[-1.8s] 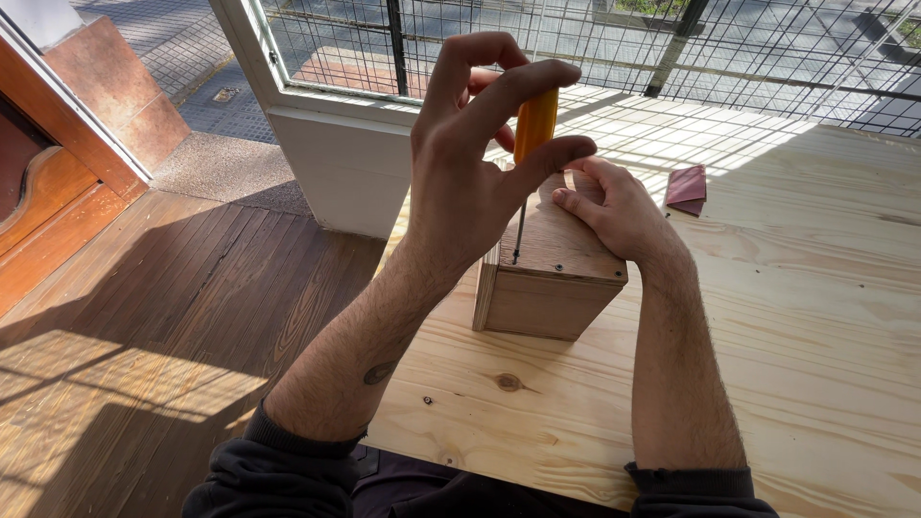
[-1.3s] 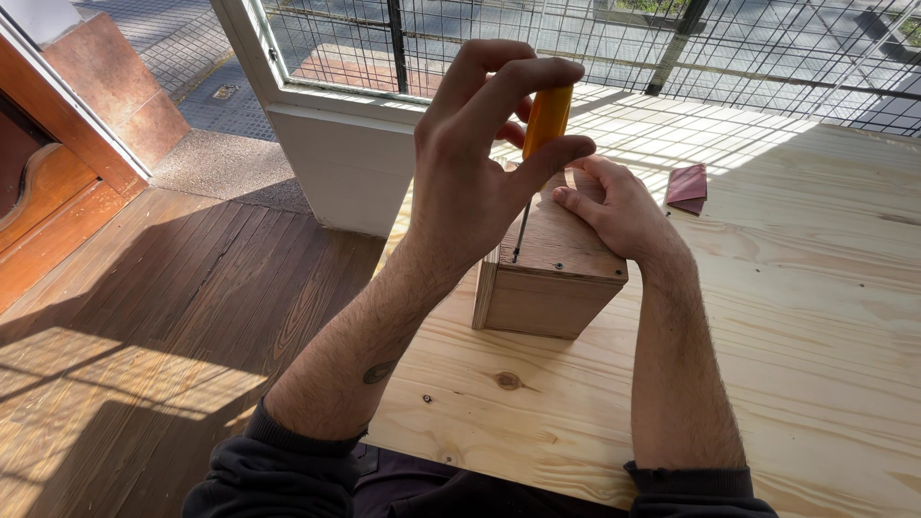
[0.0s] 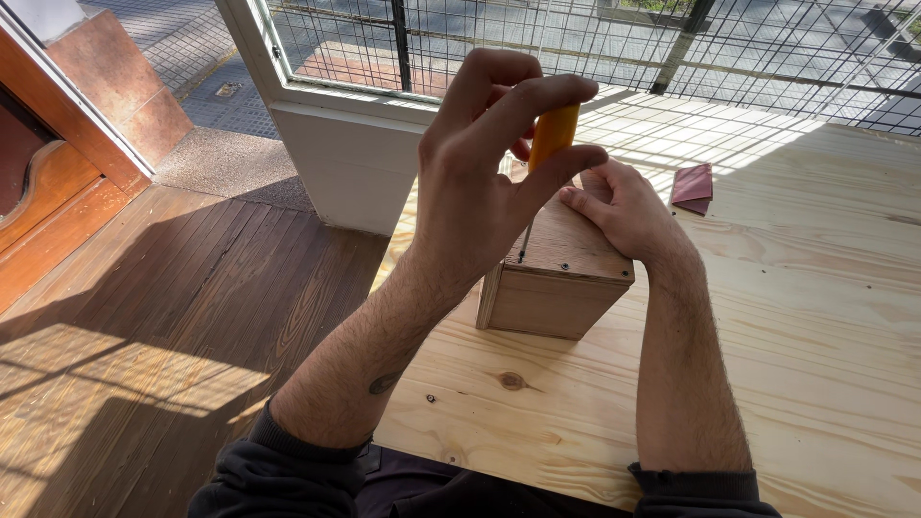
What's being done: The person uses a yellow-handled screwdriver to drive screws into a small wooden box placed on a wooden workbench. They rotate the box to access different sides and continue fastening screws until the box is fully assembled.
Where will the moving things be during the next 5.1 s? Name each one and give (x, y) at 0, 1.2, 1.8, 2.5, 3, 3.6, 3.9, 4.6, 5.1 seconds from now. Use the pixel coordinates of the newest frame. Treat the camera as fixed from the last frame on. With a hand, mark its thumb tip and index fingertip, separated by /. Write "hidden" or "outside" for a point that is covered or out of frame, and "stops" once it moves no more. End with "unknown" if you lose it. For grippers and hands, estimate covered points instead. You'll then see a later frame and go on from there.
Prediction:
yellow-handled screwdriver: (551, 144) (556, 131) (529, 142) (544, 141) (543, 142) (517, 148) (538, 127) (542, 140) (568, 127)
left hand: (605, 147)/(588, 94) (558, 124)/(592, 80) (577, 121)/(568, 107) (596, 132)/(573, 93) (594, 139)/(573, 83) (582, 135)/(553, 106) (550, 129)/(573, 92) (592, 128)/(574, 90) (564, 142)/(591, 93)
right hand: (563, 190)/(596, 198) (563, 189)/(557, 160) (563, 190)/(563, 160) (563, 188)/(586, 193) (564, 187)/(598, 196) (562, 189)/(566, 163) (563, 189)/(560, 163) (563, 187)/(570, 174) (565, 189)/(558, 157)

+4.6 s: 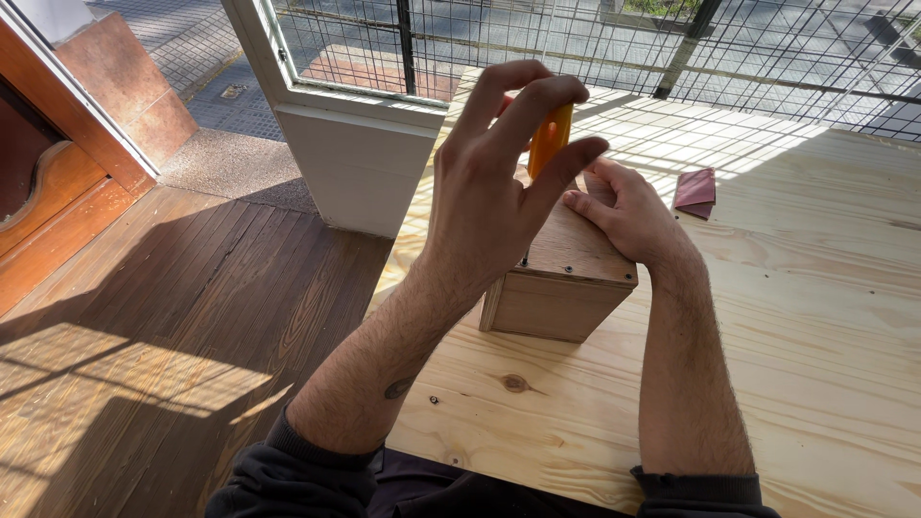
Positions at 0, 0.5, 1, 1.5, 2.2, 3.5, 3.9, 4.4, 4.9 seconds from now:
yellow-handled screwdriver: (548, 147) (574, 134) (529, 133) hidden hidden (838, 164) (694, 130) (624, 161) (623, 161)
left hand: (598, 135)/(580, 98) (570, 149)/(597, 101) (543, 135)/(563, 130) (582, 98)/(586, 144) (575, 115)/(586, 153) (589, 299)/(573, 208) (571, 302)/(578, 214) (560, 302)/(571, 233) (560, 301)/(570, 235)
right hand: (567, 192)/(574, 179) (569, 194)/(562, 162) (565, 195)/(560, 172) (573, 198)/(582, 200) (570, 197)/(570, 195) (765, 140)/(741, 184) (678, 153)/(649, 123) (613, 186)/(592, 156) (611, 189)/(591, 159)

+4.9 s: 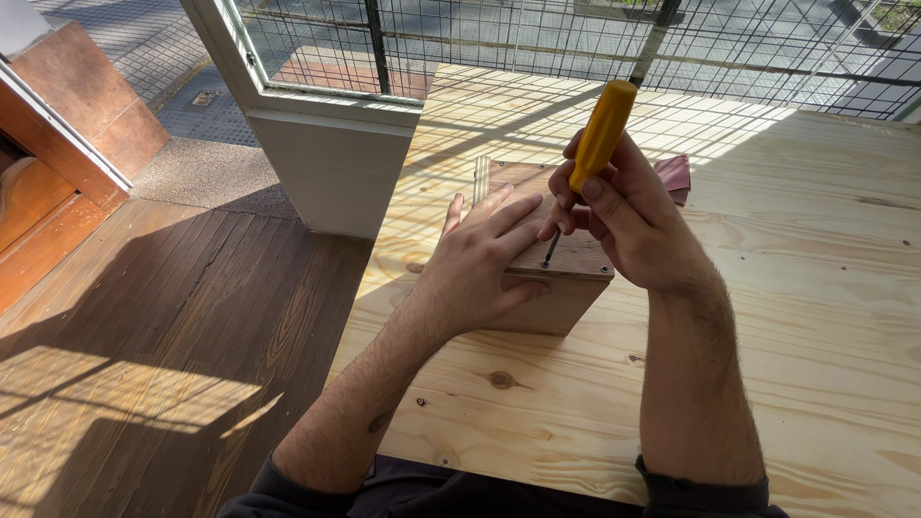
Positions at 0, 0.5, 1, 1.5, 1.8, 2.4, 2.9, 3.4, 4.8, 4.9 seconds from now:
yellow-handled screwdriver: (594, 152) (601, 154) (604, 157) (601, 143) hidden hidden hidden (754, 123) (547, 208) (548, 210)
small wooden box: (545, 250) (545, 251) (543, 250) (551, 279) (551, 279) (549, 274) (551, 271) (520, 240) (488, 229) (492, 237)
left hand: (542, 295)/(548, 228) (541, 292)/(546, 227) (548, 296)/(522, 274) (657, 122)/(618, 144) (628, 109)/(612, 150) (611, 102)/(609, 133) (603, 112)/(618, 149) (644, 227)/(643, 168) (413, 169)/(450, 147) (418, 169)/(457, 150)
right hand: (583, 180)/(563, 151) (591, 184)/(568, 159) (578, 196)/(577, 170) (567, 214)/(587, 224) (614, 170)/(620, 133) (581, 200)/(576, 210) (584, 169)/(576, 180) (722, 145)/(701, 139) (549, 231)/(568, 245) (554, 233)/(577, 249)

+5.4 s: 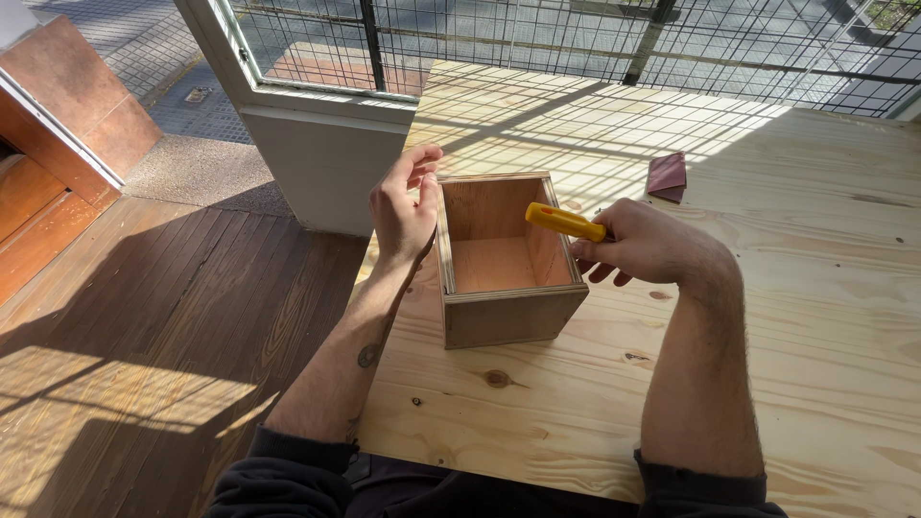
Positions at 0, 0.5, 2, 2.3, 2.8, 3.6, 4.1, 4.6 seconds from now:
yellow-handled screwdriver: (573, 224) (682, 143) (603, 206) (607, 201) (666, 182) (748, 155) (844, 116) (589, 196)
small wooden box: (505, 259) (506, 254) (499, 275) (501, 268) (490, 248) (539, 254) (546, 248) (534, 242)
left hand: (429, 177)/(439, 150) (620, 314)/(549, 304) (495, 321)/(480, 324) (470, 251)/(459, 292) (532, 178)/(483, 207) (676, 336)/(640, 237) (509, 283)/(553, 227) (522, 259)/(462, 194)
right hand: (572, 250)/(581, 265) (657, 161)/(654, 171) (601, 215)/(610, 203) (598, 207)/(608, 203) (643, 176)/(643, 175) (717, 152)/(714, 156) (778, 125)/(768, 130) (558, 202)/(549, 206)

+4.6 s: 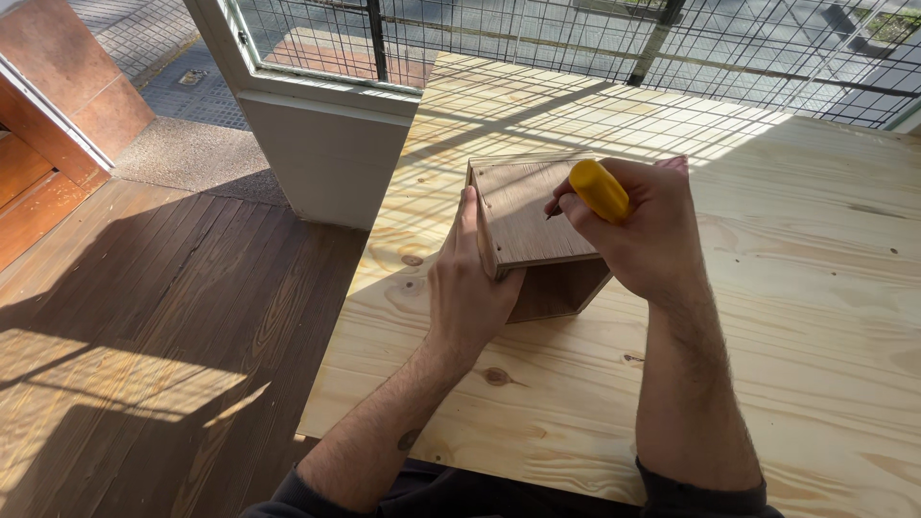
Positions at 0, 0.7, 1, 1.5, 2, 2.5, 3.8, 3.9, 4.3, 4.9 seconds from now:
yellow-handled screwdriver: (600, 193) (516, 218) (513, 218) (507, 225) (507, 225) (502, 232) (543, 140) (551, 136) (540, 134) (536, 134)
small wooden box: (540, 239) (539, 248) (541, 249) (548, 255) (550, 258) (548, 258) stops
left hand: (526, 256)/(468, 187) (508, 259)/(470, 208) (510, 256)/(476, 207) (509, 257)/(485, 244) (510, 258)/(489, 238) (509, 255)/(491, 232) (506, 260)/(481, 203) stops
right hand: (568, 198)/(559, 202) (508, 236)/(503, 224) (507, 236)/(502, 221) (503, 244)/(500, 227) (501, 239)/(501, 225) (498, 250)/(494, 230) (537, 145)/(551, 100) (544, 139)/(574, 92) (535, 137)/(569, 78) (527, 139)/(563, 79)

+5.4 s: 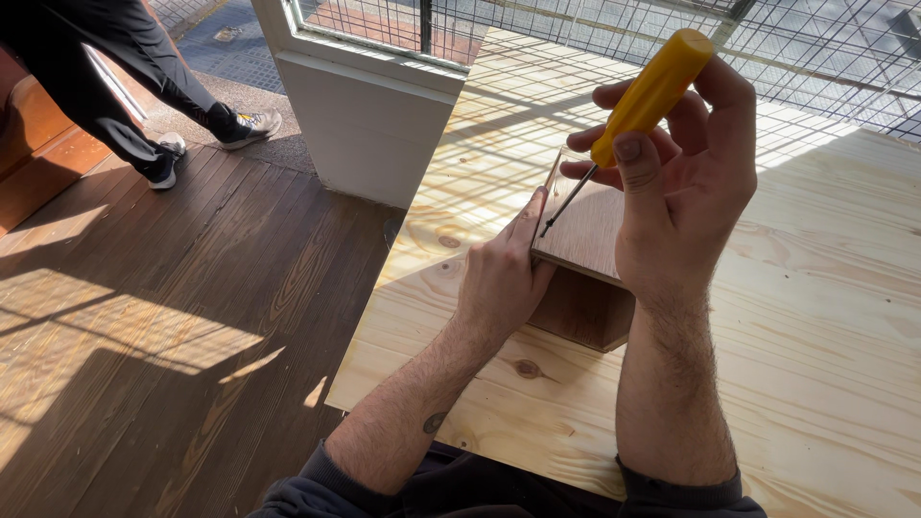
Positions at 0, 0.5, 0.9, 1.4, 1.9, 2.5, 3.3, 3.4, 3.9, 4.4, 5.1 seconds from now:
yellow-handled screwdriver: (635, 118) (615, 101) (610, 98) (607, 104) (619, 101) (602, 109) (595, 100) (595, 102) (619, 103) (611, 101) (599, 117)
right hand: (621, 126)/(672, 61) (589, 113)/outside (636, 65)/outside (636, 73)/outside (585, 82)/(633, 29) (611, 48)/(595, 8) (537, 86)/(571, 20) (593, 47)/(580, 7) (670, 57)/outside (652, 70)/outside (582, 84)/(585, 19)

